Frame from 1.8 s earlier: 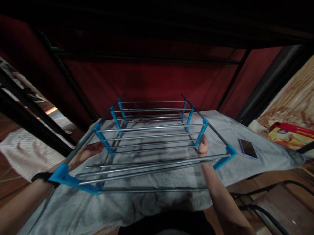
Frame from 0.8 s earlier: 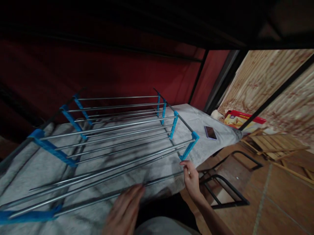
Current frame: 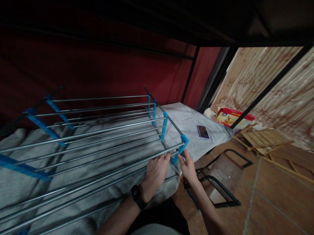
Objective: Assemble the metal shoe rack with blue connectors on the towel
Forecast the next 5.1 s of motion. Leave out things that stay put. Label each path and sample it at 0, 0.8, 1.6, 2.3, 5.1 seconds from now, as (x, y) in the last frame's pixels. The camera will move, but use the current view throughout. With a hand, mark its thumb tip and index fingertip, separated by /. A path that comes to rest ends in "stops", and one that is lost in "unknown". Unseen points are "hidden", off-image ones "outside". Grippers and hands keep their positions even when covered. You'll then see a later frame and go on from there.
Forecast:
metal shoe rack with blue connectors: (103, 140) (105, 140) (106, 141) (105, 142) (96, 152)
thin metal rod: (93, 189) (98, 188) (100, 188) (99, 188) (46, 224)
left hand: (167, 160)/(170, 156) (166, 160)/(172, 154) (169, 158)/(172, 156) (169, 158)/(171, 158) (111, 214)/(126, 195)
right hand: (179, 156)/(178, 150) (179, 154)/(178, 152) (179, 154)/(177, 152) (178, 154)/(177, 153) (184, 160)/(190, 151)

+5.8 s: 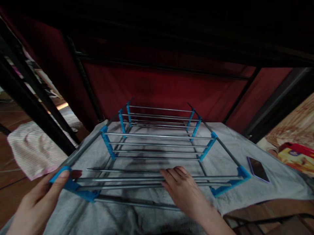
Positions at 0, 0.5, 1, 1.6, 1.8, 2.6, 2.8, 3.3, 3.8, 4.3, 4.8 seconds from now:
thin metal rod: (155, 185) (153, 184) (153, 186) (151, 188) (150, 189) (147, 192) stops
right hand: (166, 184)/(159, 175) (159, 186)/(148, 184) (118, 190)/(110, 186) (111, 189)/(109, 187) (110, 189)/(109, 188) (107, 188)/(97, 182) (107, 188)/(96, 183) (107, 187)/(95, 184) (107, 185)/(94, 185) (104, 188)/(94, 184) (107, 187)/(95, 182)

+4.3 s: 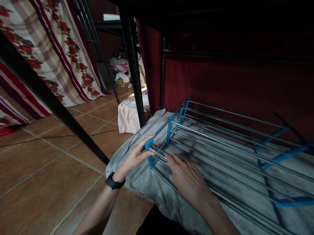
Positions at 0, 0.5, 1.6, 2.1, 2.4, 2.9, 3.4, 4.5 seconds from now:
thin metal rod: (212, 193) (212, 193) (211, 194) (210, 193) (210, 194) (216, 201) (219, 199) (215, 199)
left hand: (154, 153)/(154, 137) (154, 153)/(154, 142) (155, 152)/(153, 143) (155, 153)/(153, 143) (155, 152)/(154, 144) (155, 154)/(154, 139) (153, 159)/(155, 154) (155, 162)/(154, 160)
right hand: (173, 165)/(165, 157) (175, 165)/(165, 156) (176, 165)/(166, 155) (175, 166)/(165, 155) (175, 166)/(165, 156) (175, 170)/(166, 155) (198, 206)/(187, 188) (170, 171)/(167, 166)

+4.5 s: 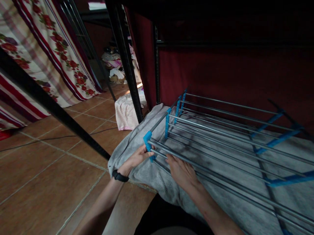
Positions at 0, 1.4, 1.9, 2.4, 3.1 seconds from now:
metal shoe rack with blue connectors: (216, 144) hidden hidden (211, 139) (212, 138)
thin metal rod: (211, 182) (255, 191) stops
thin metal rod: hidden (195, 188) (195, 188) (194, 186) (189, 181)
right hand: (169, 161)/(166, 157) outside unknown

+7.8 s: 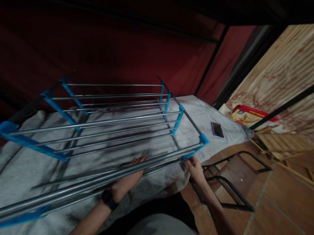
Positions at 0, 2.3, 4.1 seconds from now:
thin metal rod: (110, 168) (115, 181) (125, 184)
left hand: (140, 167)/(150, 162) (165, 169)/(169, 164) (29, 228)/(33, 219)
right hand: (186, 160)/(185, 155) (192, 163)/(193, 152) (39, 214)/(40, 214)

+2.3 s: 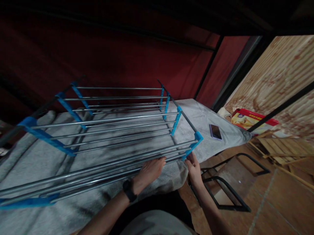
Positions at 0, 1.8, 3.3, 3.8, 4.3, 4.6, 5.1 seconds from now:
thin metal rod: (115, 174) (125, 177) (122, 178) (121, 179) (122, 180) (123, 180) (126, 182)
left hand: (162, 165)/(165, 161) (37, 213)/(41, 205) (35, 213)/(39, 208) (38, 210)/(42, 201) (39, 212)/(44, 202) (40, 214)/(45, 202) (39, 230)/(39, 204)
right hand: (188, 161)/(189, 150) (46, 201)/(46, 203) (29, 215)/(46, 204) (29, 215)/(47, 208) unknown

